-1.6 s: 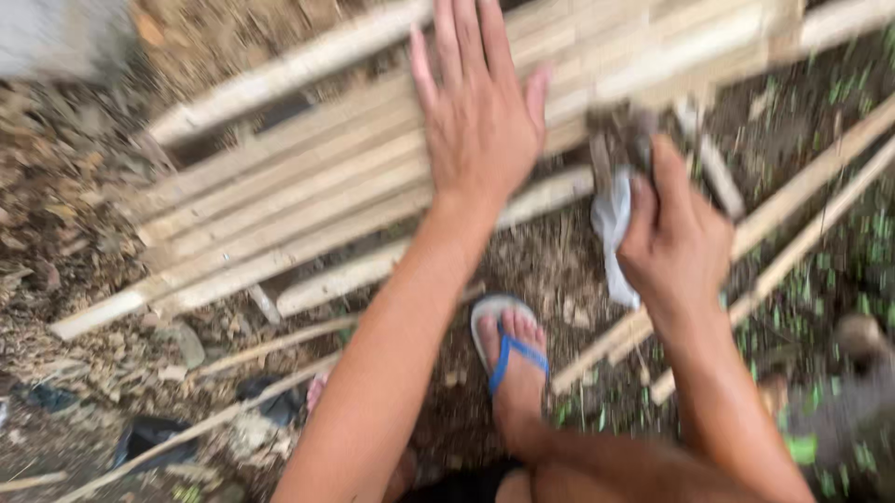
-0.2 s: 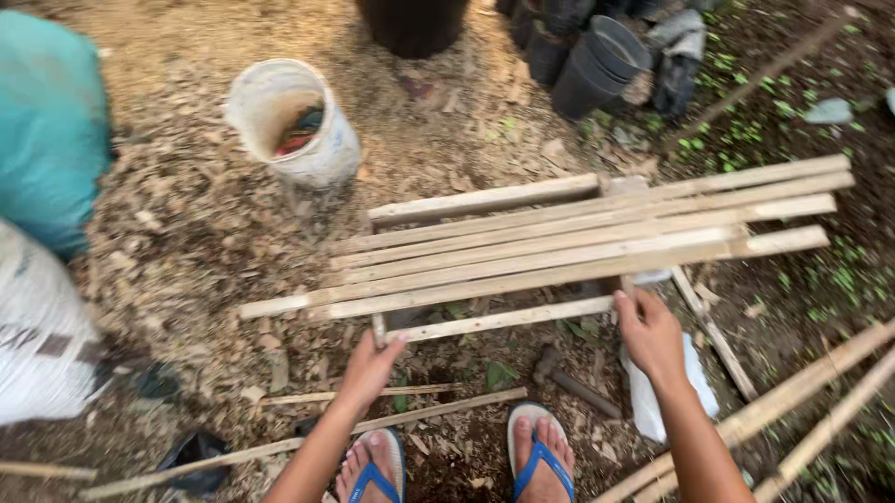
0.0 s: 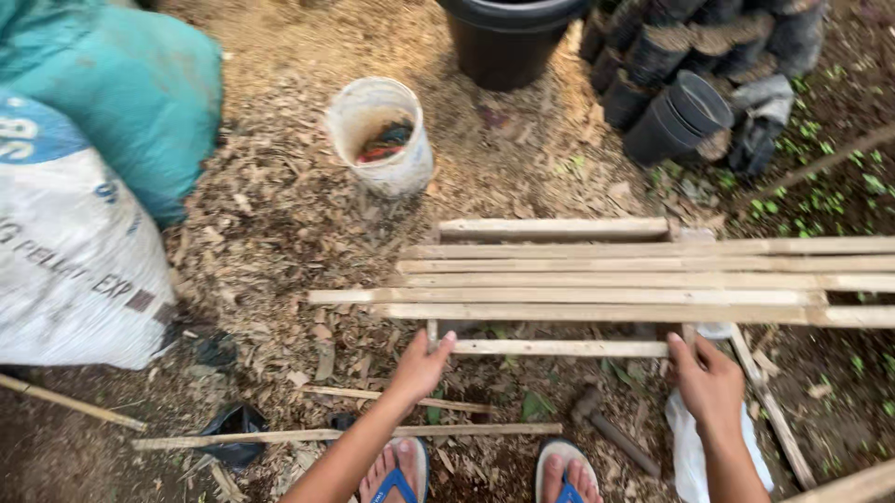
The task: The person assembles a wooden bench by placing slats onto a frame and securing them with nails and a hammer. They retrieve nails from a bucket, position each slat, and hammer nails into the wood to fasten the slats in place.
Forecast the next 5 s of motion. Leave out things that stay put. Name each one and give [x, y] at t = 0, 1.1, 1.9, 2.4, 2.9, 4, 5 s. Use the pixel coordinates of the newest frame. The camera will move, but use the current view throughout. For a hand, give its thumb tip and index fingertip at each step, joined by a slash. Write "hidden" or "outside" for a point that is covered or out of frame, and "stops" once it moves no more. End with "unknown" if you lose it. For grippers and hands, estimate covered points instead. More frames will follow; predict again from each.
wooden slatted bench: [559, 282] [567, 273] [518, 282] stops
white plastic bucket of nails and tools: [380, 137] [380, 137] [380, 137] [370, 119] [332, 230] [542, 485] [401, 431]
left hand: [451, 336]/[437, 334] [434, 312]/[437, 315] [342, 174]/[349, 194] [353, 152]/[360, 136] [234, 312]/[217, 266] [433, 498]/[434, 408] [238, 414]/[323, 342]
right hand: [676, 338]/[684, 338] [682, 326]/[694, 313] [698, 348]/[725, 331] unknown

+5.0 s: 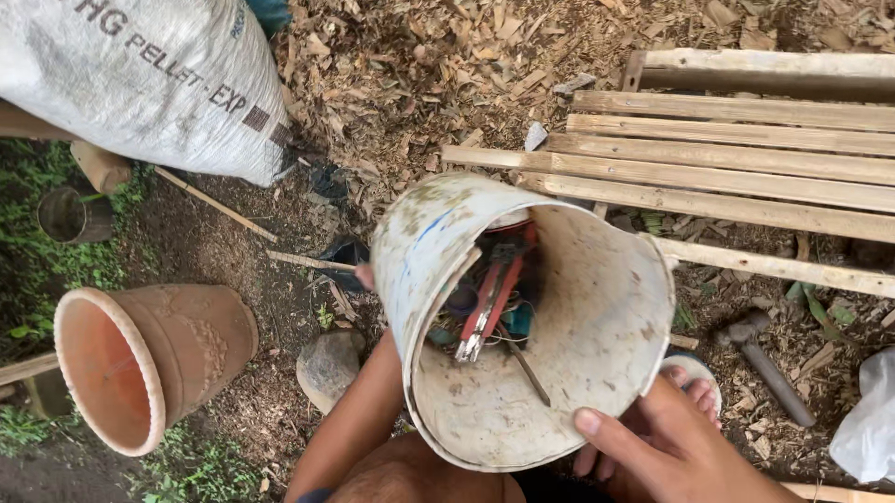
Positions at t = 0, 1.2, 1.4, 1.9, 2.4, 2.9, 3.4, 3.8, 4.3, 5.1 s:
white plastic bucket of nails and tools: [520, 321] [553, 328] [552, 331] [549, 331] [555, 343] [553, 345] [554, 344] [558, 344] [535, 347] [548, 361]
left hand: [350, 281]/[448, 209] [391, 233]/[471, 227] [393, 230]/[472, 225] [396, 233]/[474, 232] [410, 240]/[485, 244] [411, 242]/[486, 249] [414, 242]/[487, 250] [413, 244]/[489, 256] [411, 245]/[482, 250] [421, 250]/[493, 259]
right hand: [592, 417]/[585, 382] [528, 394]/[475, 320] [550, 391]/[489, 323] [515, 362]/[495, 311] [518, 369]/[497, 335] [519, 367]/[495, 323] [515, 364]/[512, 331] [448, 337]/[444, 302] [477, 319]/[489, 317] [500, 354]/[487, 326]

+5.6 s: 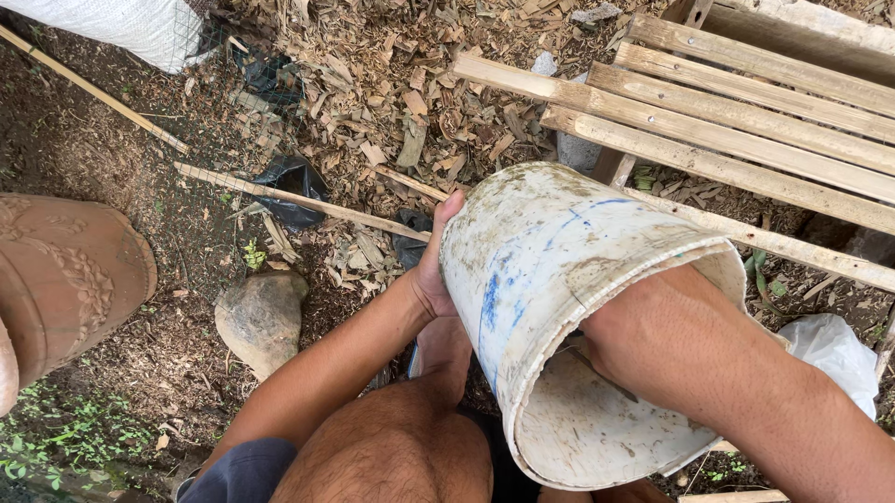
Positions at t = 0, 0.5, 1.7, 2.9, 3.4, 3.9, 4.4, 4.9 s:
white plastic bucket of nails and tools: [594, 321] [591, 322] [582, 318] [565, 334] [567, 327] [576, 325] [594, 323] [587, 319]
right hand: [589, 331]/[563, 304] [646, 352]/[593, 308] [590, 312]/[566, 284] [575, 323]/[538, 291] [579, 353]/[533, 323] [609, 362]/[554, 324] [537, 323]/[505, 295] [585, 304]/[562, 271]

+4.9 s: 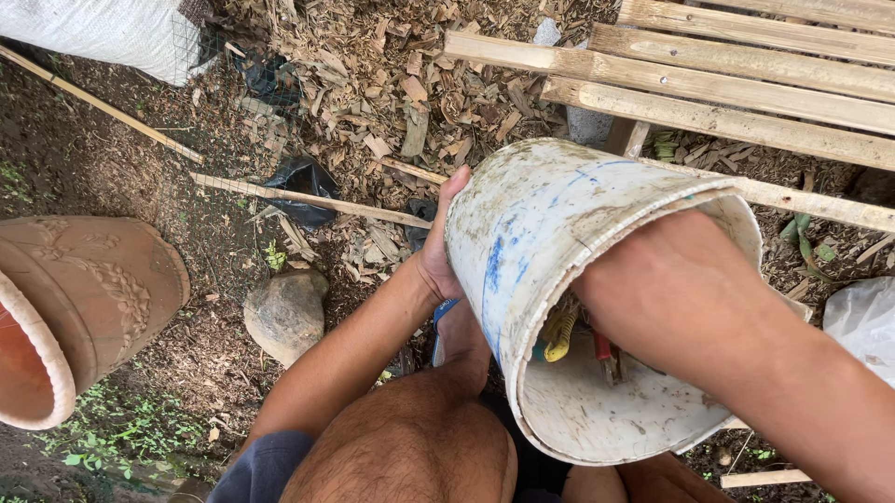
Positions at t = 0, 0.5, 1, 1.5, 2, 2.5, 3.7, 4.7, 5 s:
left hand: [458, 163]/[541, 183] [461, 164]/[543, 183] [463, 162]/[548, 182] [462, 163]/[541, 183] [460, 157]/[544, 176] [465, 159]/[546, 180] [469, 165]/[551, 188] [472, 159]/[555, 184] [477, 160]/[559, 186]
right hand: [599, 284]/[572, 251] [587, 281]/[543, 249] [610, 277]/[578, 245] [608, 271]/[577, 242] [640, 281]/[619, 231] [624, 265]/[616, 242] [617, 312]/[581, 290] [646, 299]/[616, 275] [631, 304]/[605, 286]

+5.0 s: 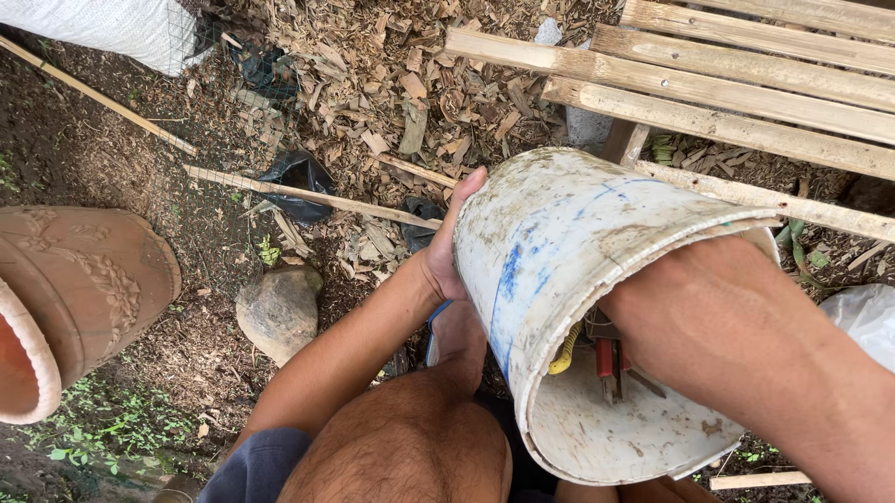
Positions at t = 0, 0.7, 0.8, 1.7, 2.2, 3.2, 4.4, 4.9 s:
white plastic bucket of nails and tools: [618, 313] [620, 311] [619, 314] [614, 322] [602, 322] [607, 316] [611, 314] [612, 303]
right hand: [629, 315]/[603, 295] [643, 337]/[616, 300] [640, 342]/[607, 308] [637, 340]/[585, 306] [607, 368]/[567, 335] [616, 302]/[591, 268] [603, 348]/[587, 330] [626, 314]/[585, 272]

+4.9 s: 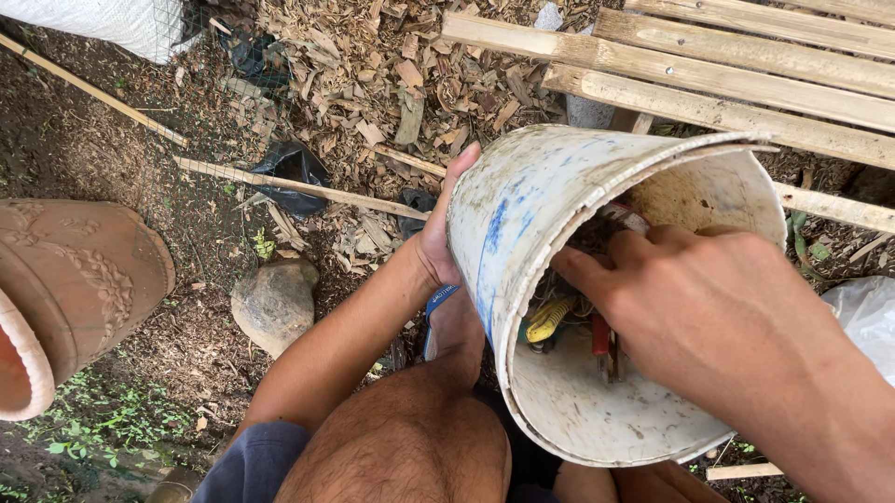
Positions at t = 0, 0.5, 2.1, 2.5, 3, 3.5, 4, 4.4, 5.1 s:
white plastic bucket of nails and tools: [615, 293] [623, 302] [489, 212] [540, 233] [583, 266] [610, 285] [590, 290] [591, 282] [579, 41]
small nail: hidden hidden [604, 213] [830, 197] hidden hidden hidden hidden hidden
left hand: [470, 142]/[550, 169] [483, 153]/[558, 183] [341, 156]/[431, 149] [369, 142]/[456, 147] [411, 136]/[501, 151] [449, 151]/[529, 174] [440, 151]/[523, 171] [438, 143]/[521, 161] outside
right hand: [632, 305]/[589, 262] [558, 293]/[530, 264] [688, 193]/[719, 105] [881, 185]/[876, 165] [711, 231]/[690, 219] [548, 288]/[522, 256] [573, 263]/[557, 233] [608, 276]/[621, 252] outside

